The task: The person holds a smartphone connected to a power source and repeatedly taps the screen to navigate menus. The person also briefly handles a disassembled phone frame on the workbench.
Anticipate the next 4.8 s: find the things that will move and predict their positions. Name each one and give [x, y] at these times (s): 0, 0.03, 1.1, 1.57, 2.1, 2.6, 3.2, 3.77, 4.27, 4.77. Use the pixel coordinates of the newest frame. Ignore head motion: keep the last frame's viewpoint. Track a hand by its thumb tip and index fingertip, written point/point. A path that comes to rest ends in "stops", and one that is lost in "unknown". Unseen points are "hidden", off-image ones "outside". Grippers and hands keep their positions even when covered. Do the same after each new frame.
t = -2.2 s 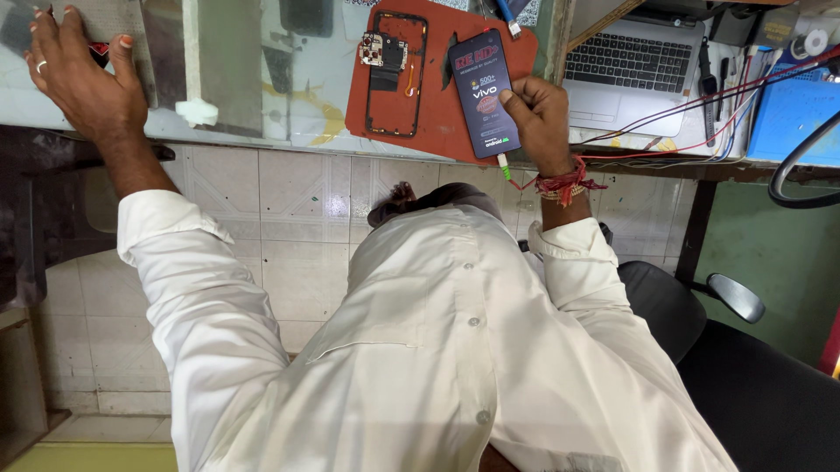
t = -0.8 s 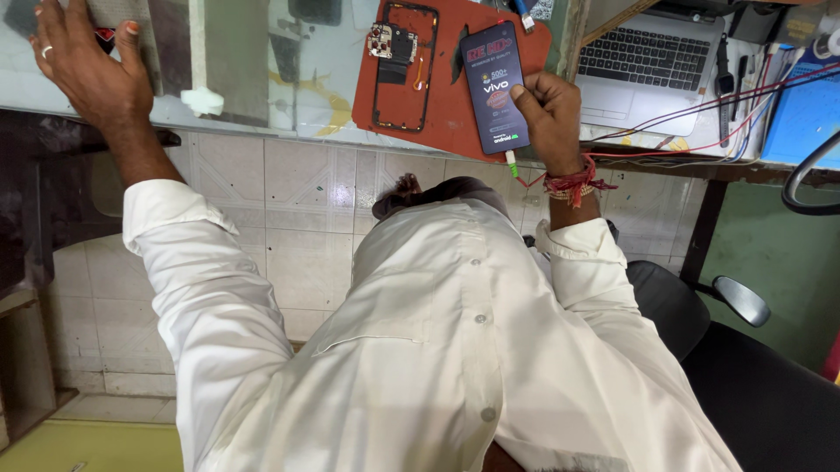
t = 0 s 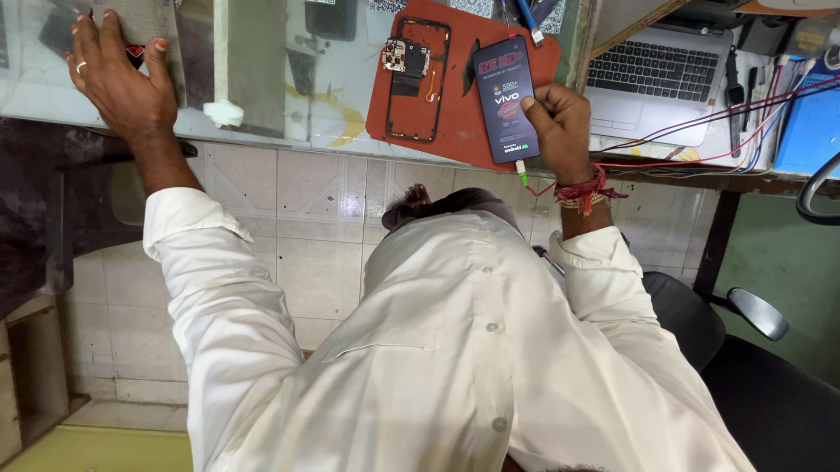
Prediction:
vivo smartphone: [508, 100] [508, 100] [508, 97] [509, 98] [510, 98] [509, 97] [510, 98] [511, 102] [498, 105] [486, 107]
left hand: [163, 34]/[108, 16] [163, 34]/[108, 16] [163, 35]/[106, 16] [162, 33]/[106, 15] [154, 33]/[109, 17] [153, 33]/[108, 15] [146, 40]/[103, 20] [218, 65]/[177, 29] [328, 84]/[304, 36] [310, 65]/[283, 56]
right hand: [524, 99]/[525, 109] [524, 99]/[524, 109] [525, 97]/[525, 107] [526, 98]/[526, 106] [527, 99]/[525, 108] [527, 98]/[526, 106] [529, 98]/[527, 105] [528, 101]/[525, 105] [515, 107]/[512, 111] [502, 108]/[497, 112]

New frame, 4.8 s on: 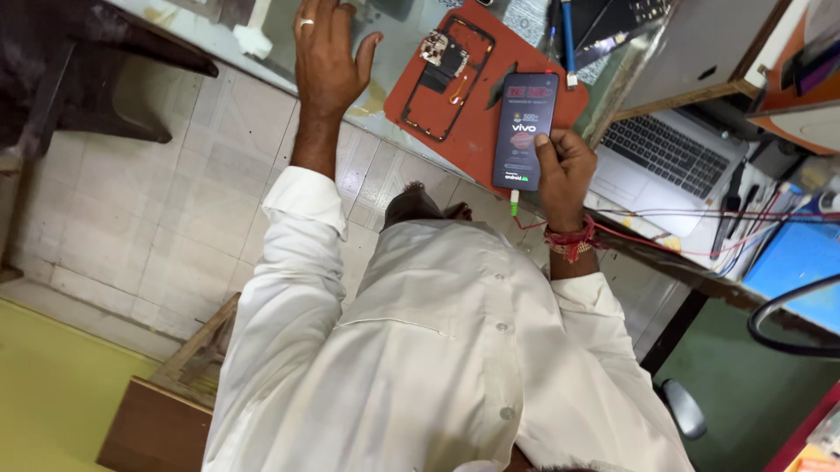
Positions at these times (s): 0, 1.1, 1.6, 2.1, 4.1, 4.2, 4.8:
vivo smartphone: [525, 131] [523, 134] [539, 116] [533, 132] [536, 128] stops
right hand: [540, 137]/[534, 139] [540, 133]/[535, 137] [553, 119]/[547, 132] [550, 134]/[545, 139] stops

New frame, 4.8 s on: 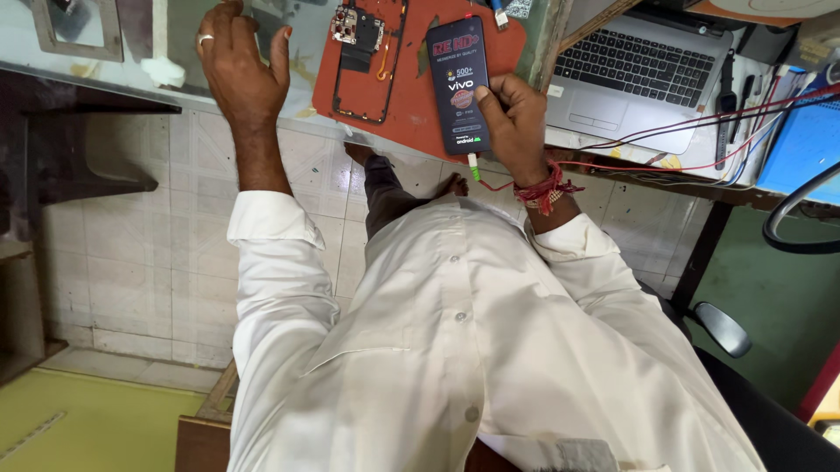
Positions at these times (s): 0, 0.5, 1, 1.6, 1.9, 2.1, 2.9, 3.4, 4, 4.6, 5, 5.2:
black phone frame: [369, 58] [369, 58] [369, 58] [369, 58] [369, 58] [369, 58] [369, 58] [369, 58] [364, 50] [361, 56] [355, 93] [356, 111]
small black and silver circuit cover: [356, 33] [356, 33] [356, 33] [356, 33] [356, 33] [356, 33] [356, 33] [356, 33] [351, 32] [347, 39] [342, 80] [347, 97]
left hand: [284, 30]/[257, 26] [287, 29]/[262, 30] [278, 29]/[261, 31] [256, 37]/[253, 28] [255, 42]/[254, 31] [258, 43]/[253, 29] [263, 30]/[252, 26] [312, 51]/[276, 29] [384, 77]/[330, 34] [377, 88]/[330, 46] [372, 126]/[342, 92] [376, 142]/[351, 111]

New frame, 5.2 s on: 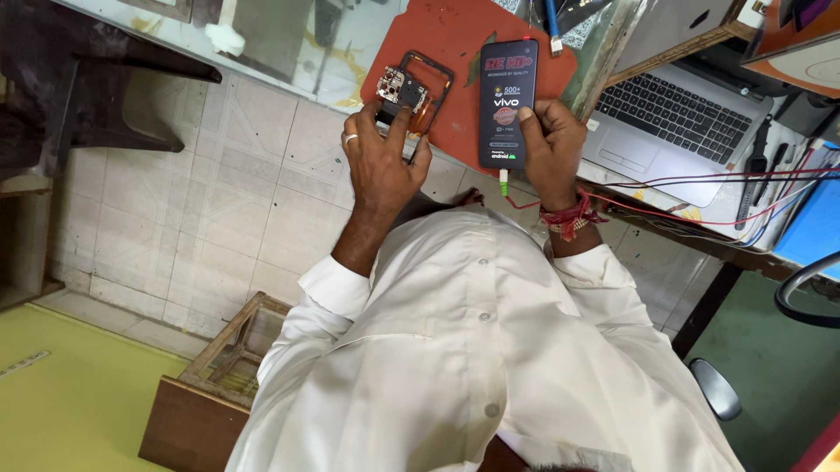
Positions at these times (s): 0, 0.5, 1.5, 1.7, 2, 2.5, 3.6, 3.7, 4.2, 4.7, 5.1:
black phone frame: [407, 108] [413, 99] [415, 69] [417, 64] [412, 63] [413, 66] [418, 79] stops
small black and silver circuit cover: [400, 93] [405, 81] [412, 56] [413, 53] [406, 53] [406, 55] [415, 64] stops
left hand: [424, 140]/[407, 106] [431, 126]/[418, 102] [431, 100]/[416, 81] [432, 96]/[418, 77] [428, 97]/[408, 77] [425, 101]/[400, 68] [324, 454]/[413, 395] [297, 452]/[394, 394] [283, 86]/[326, 23] [364, 73]/[350, 53] [372, 74]/[354, 56]
right hand: [523, 109]/[519, 113] [524, 111]/[520, 114] [523, 113]/[519, 117] [522, 113]/[519, 116] [522, 112]/[519, 115] [525, 113]/[521, 117] [530, 112]/[526, 117] [532, 112]/[527, 119] [529, 121]/[526, 127] stops

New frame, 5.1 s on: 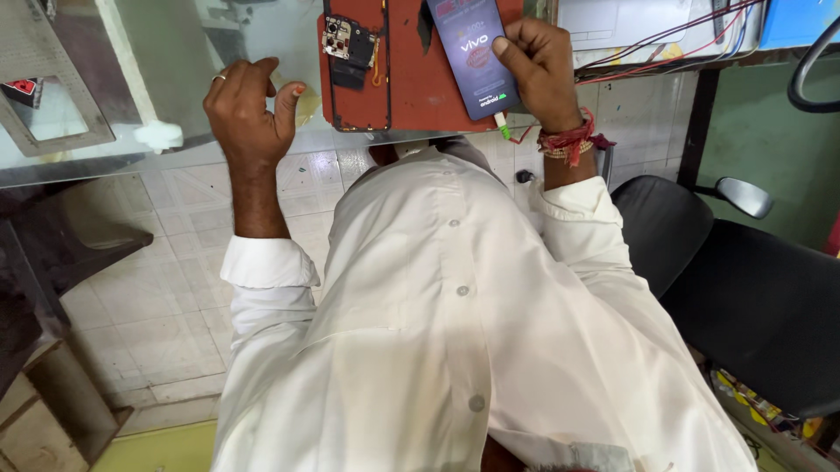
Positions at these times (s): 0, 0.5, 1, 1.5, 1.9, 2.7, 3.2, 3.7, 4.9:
vivo smartphone: [474, 50] [471, 46] [467, 45] [466, 45] [468, 44] [461, 44] [460, 42] [457, 41] [454, 34]
left hand: [304, 79]/[276, 67] [307, 73]/[280, 67] [311, 75]/[279, 66] [303, 70]/[278, 66] [299, 68]/[280, 66] [297, 68]/[279, 65] [294, 66]/[276, 63] [292, 65]/[274, 62] [274, 53]/[251, 45]
right hand: [496, 40]/[498, 52] [492, 42]/[493, 52] [488, 39]/[495, 52] [488, 39]/[494, 51] [490, 40]/[499, 52] [468, 52]/[489, 46] [464, 48]/[484, 40] [464, 46]/[481, 41] [469, 36]/[476, 28]

